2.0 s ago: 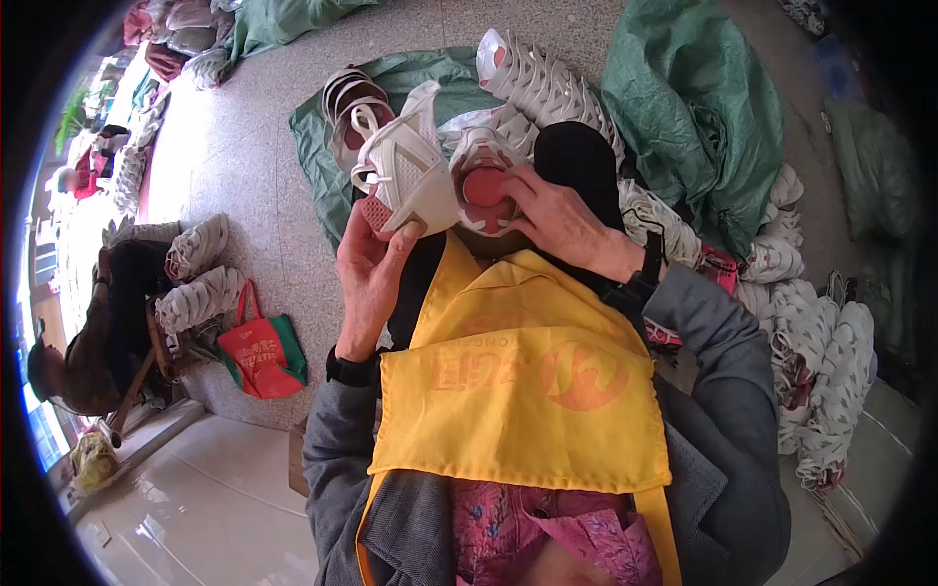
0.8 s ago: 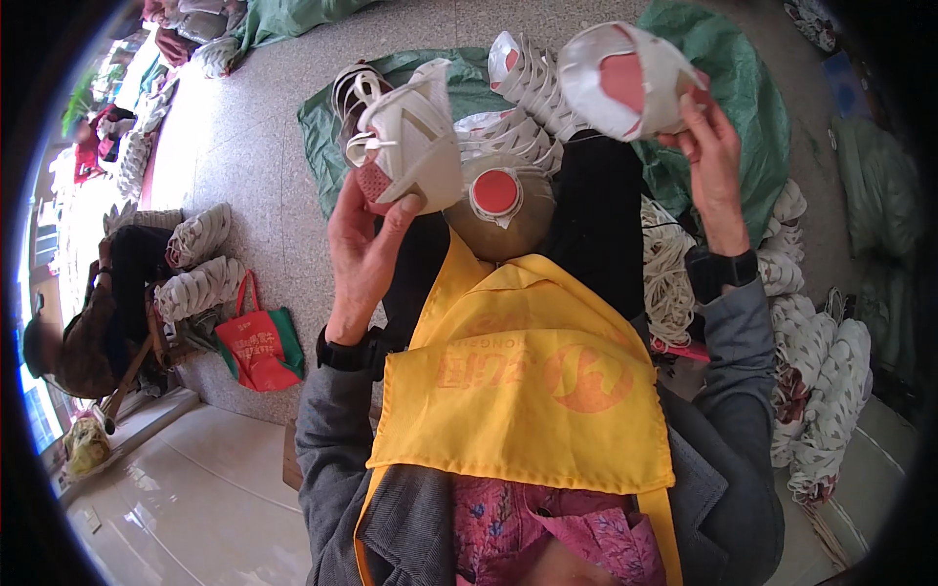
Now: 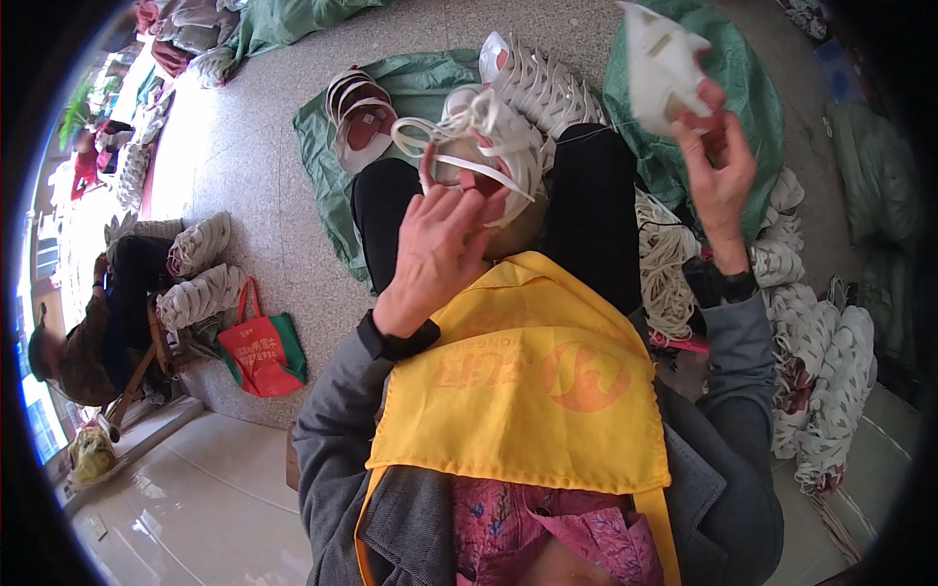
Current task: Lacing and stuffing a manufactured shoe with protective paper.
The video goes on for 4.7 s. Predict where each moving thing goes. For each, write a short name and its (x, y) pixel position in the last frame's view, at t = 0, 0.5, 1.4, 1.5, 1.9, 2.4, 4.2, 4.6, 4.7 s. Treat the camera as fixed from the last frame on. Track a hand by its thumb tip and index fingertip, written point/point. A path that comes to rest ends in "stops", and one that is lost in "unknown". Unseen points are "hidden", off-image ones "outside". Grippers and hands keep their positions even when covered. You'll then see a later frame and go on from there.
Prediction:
white mesh shoe upper with pink tabs: (667, 73) (491, 171) (485, 169) (485, 168) (484, 170) (490, 167) (494, 179) (504, 175) (509, 169)
flat white shoelace: hidden hidden hidden hidden hidden hidden (658, 193) (637, 136) (576, 150)
left hand: (482, 229)/(482, 207) (497, 247)/(497, 214) (465, 221)/(455, 200) (467, 218)/(460, 195) (476, 220)/(487, 198) (470, 224)/(484, 202) (453, 222)/(463, 206) (470, 216)/(471, 190) (490, 206)/(489, 179)
right hand: (678, 121)/(689, 107) (531, 246)/(537, 216) (520, 249)/(512, 233) (524, 253)/(514, 228) (530, 245)/(522, 226) (525, 249)/(523, 238) (674, 190)/(670, 194) (644, 138)/(634, 134) (588, 159)/(577, 153)

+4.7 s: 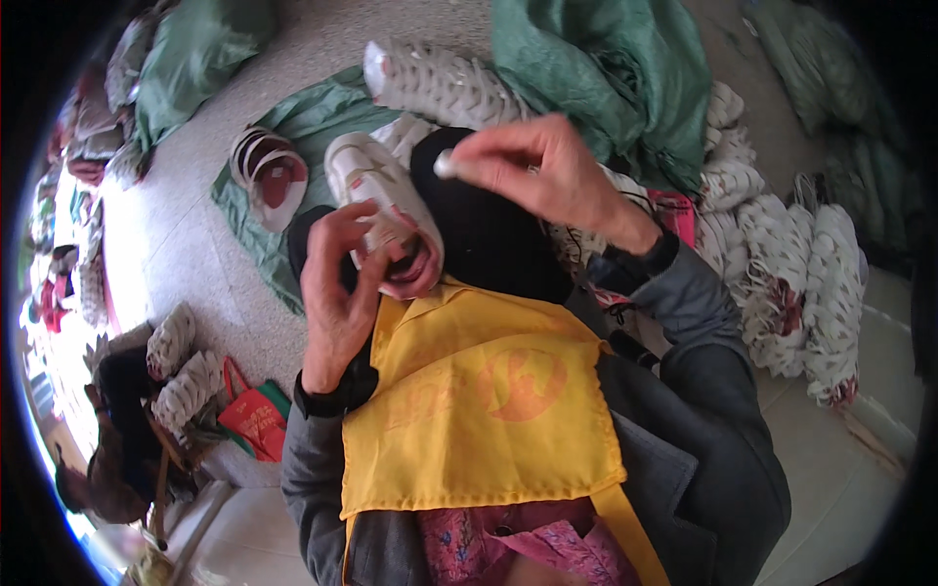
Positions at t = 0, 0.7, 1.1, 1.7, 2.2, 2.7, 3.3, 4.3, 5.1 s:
white mesh shoe upper with pink tabs: (385, 212) (346, 225) (346, 225) (346, 225) (364, 219) (364, 217) (360, 219) (363, 207) (365, 211)
flat white shoelace: (447, 166) (464, 176) (501, 169) (403, 250) (435, 218) (460, 208) (415, 190) (385, 175) (385, 174)
left hand: (383, 252)/(372, 227) (326, 276)/(327, 290) (322, 271)/(328, 282) (395, 253)/(384, 255) (371, 240)/(358, 240) (372, 250)/(363, 250) (369, 207)/(351, 211) (376, 182)/(356, 196) (375, 184)/(355, 197)
right hand: (463, 171)/(451, 167) (627, 92)/(626, 88) (680, 97)/(679, 94) (411, 253)/(395, 235) (434, 222)/(432, 200) (443, 234)/(437, 217) (414, 185)/(425, 181) (397, 172)/(399, 168) (392, 165)/(394, 164)

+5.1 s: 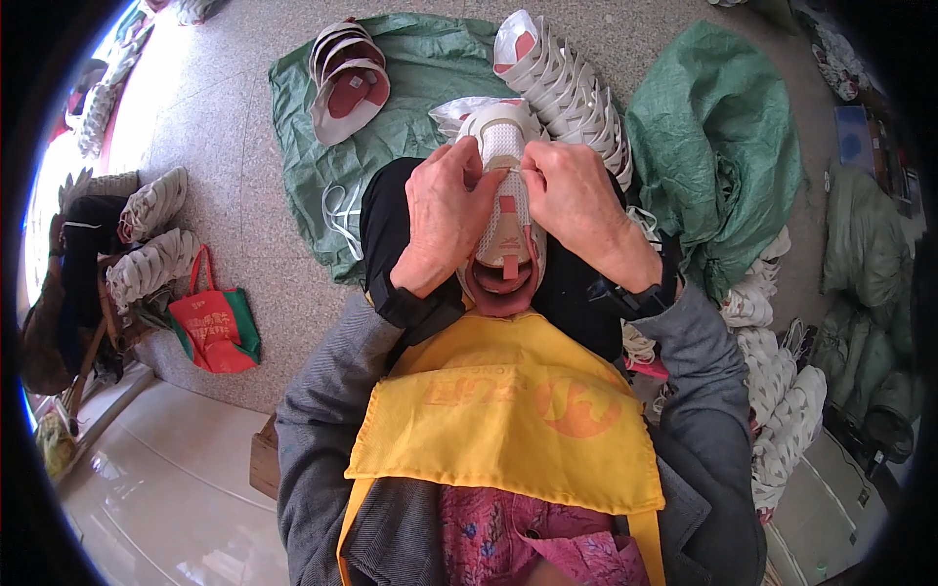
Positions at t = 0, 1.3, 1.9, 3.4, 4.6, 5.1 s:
flat white shoelace: (517, 168) (504, 168) (500, 169) (495, 165) (524, 172) (512, 169)
left hand: (499, 171)/(471, 172) (495, 176)/(470, 174) (491, 173)/(474, 169) (481, 170)/(477, 159) (456, 176)/(457, 159) (434, 165)/(426, 160)
right hand: (530, 165)/(533, 165) (517, 164)/(521, 160) (518, 164)/(523, 159) (506, 166)/(515, 155) (556, 176)/(558, 168) (582, 168)/(576, 156)

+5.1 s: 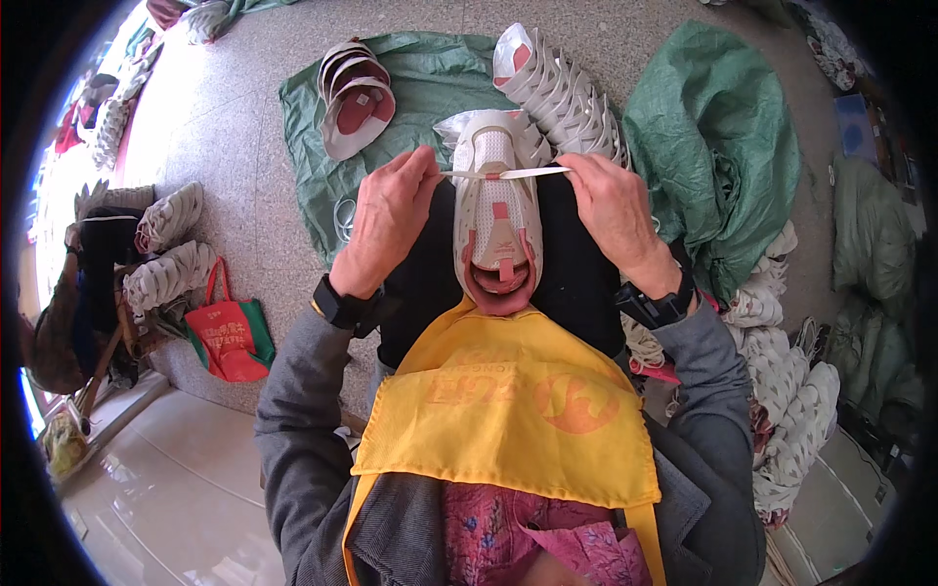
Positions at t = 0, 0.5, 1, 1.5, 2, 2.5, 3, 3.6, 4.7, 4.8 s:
flat white shoelace: (506, 174) (455, 179) (484, 172) (501, 174) (483, 173) (490, 173) (490, 180) (489, 184) (493, 168) (492, 167)
left hand: (433, 174)/(425, 169) (240, 230)/(234, 233) (221, 246)/(217, 247) (203, 239)/(201, 240) (152, 277)/(149, 278) (152, 282)/(147, 276) (126, 295)/(124, 298) (114, 290)/(112, 292) (449, 198)/(445, 203) (450, 195)/(446, 198)
right hand: (573, 170)/(568, 160) (613, 170)/(608, 165) (720, 223)/(714, 220) (777, 211)/(773, 209) (776, 241)/(771, 234) (812, 280)/(809, 273) (837, 264)/(835, 262) (853, 221)/(850, 223) (536, 156)/(535, 152) (535, 156)/(532, 151)

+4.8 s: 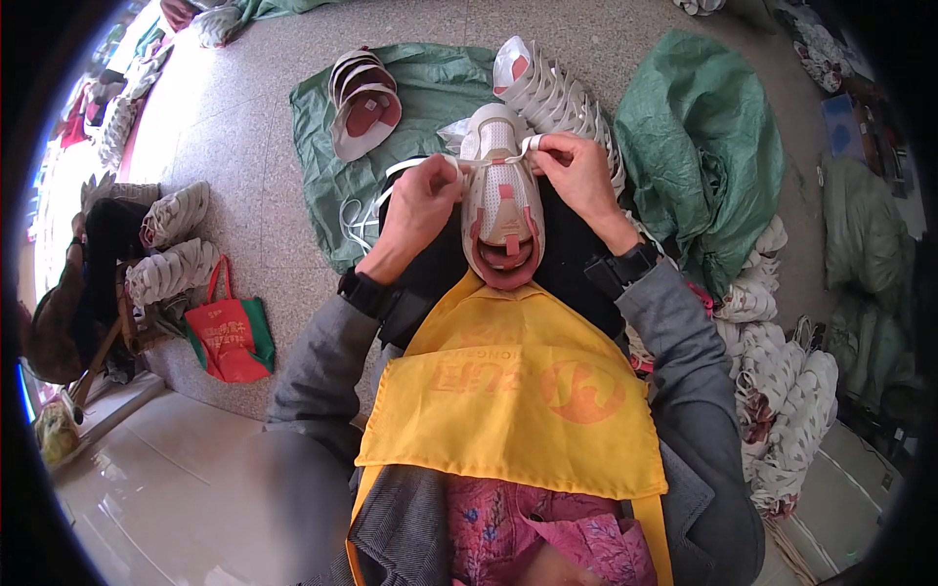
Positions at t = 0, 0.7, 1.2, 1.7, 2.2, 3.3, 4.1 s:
flat white shoelace: (495, 160) (496, 161) (496, 158) (495, 161) (501, 163) (507, 166) (513, 168)
left hand: (456, 184)/(453, 187) (470, 161)/(466, 164) (471, 156)/(464, 158) (471, 162)/(463, 164) (484, 164)/(475, 161) (506, 176)/(474, 161) (510, 176)/(483, 157)
right hand: (534, 150)/(531, 146) (530, 154)/(526, 149) (516, 159)/(518, 154) (520, 160)/(517, 153) (517, 161)/(517, 153) (525, 181)/(530, 167) (533, 172)/(534, 167)

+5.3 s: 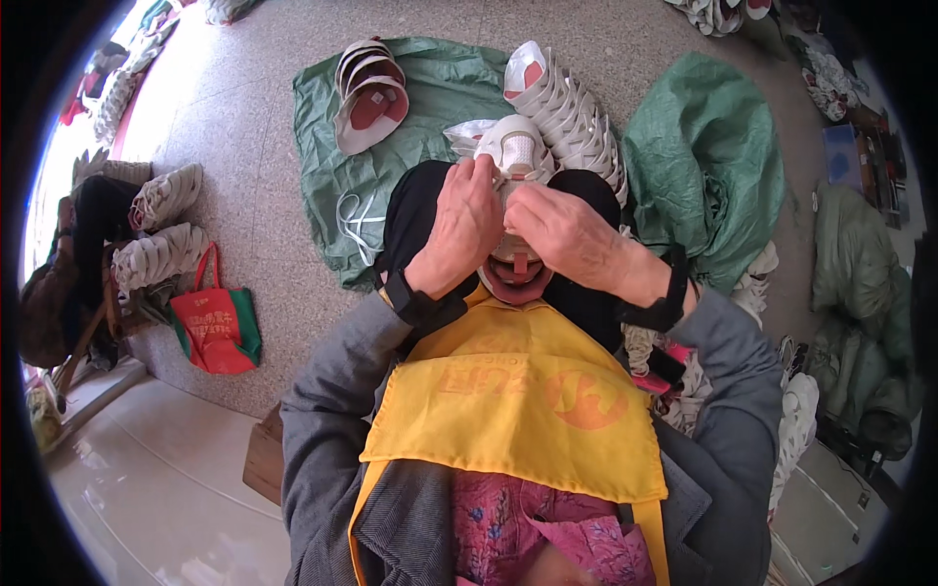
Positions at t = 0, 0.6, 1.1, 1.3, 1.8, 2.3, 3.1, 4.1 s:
white mesh shoe upper with pink tabs: (514, 205) (512, 213) (511, 215) (512, 216) (514, 213) (527, 232) stops
flat white shoelace: (509, 180) (503, 178) (503, 176) (504, 174) (511, 197) (574, 212) (570, 158) (556, 143)
left hand: (490, 196)/(490, 175) (485, 190)/(487, 169) (488, 191)/(493, 173) (489, 190)/(495, 173) (500, 190)/(492, 169) (531, 207)/(525, 195) (553, 179)/(548, 177) (549, 169)/(546, 174)
right hand: (520, 232)/(519, 222) (513, 188)/(518, 184) (507, 185)/(514, 177) (506, 184)/(514, 175) (530, 207)/(540, 207) (622, 234)/(629, 238) (594, 122)/(576, 120) (551, 155)/(541, 141)

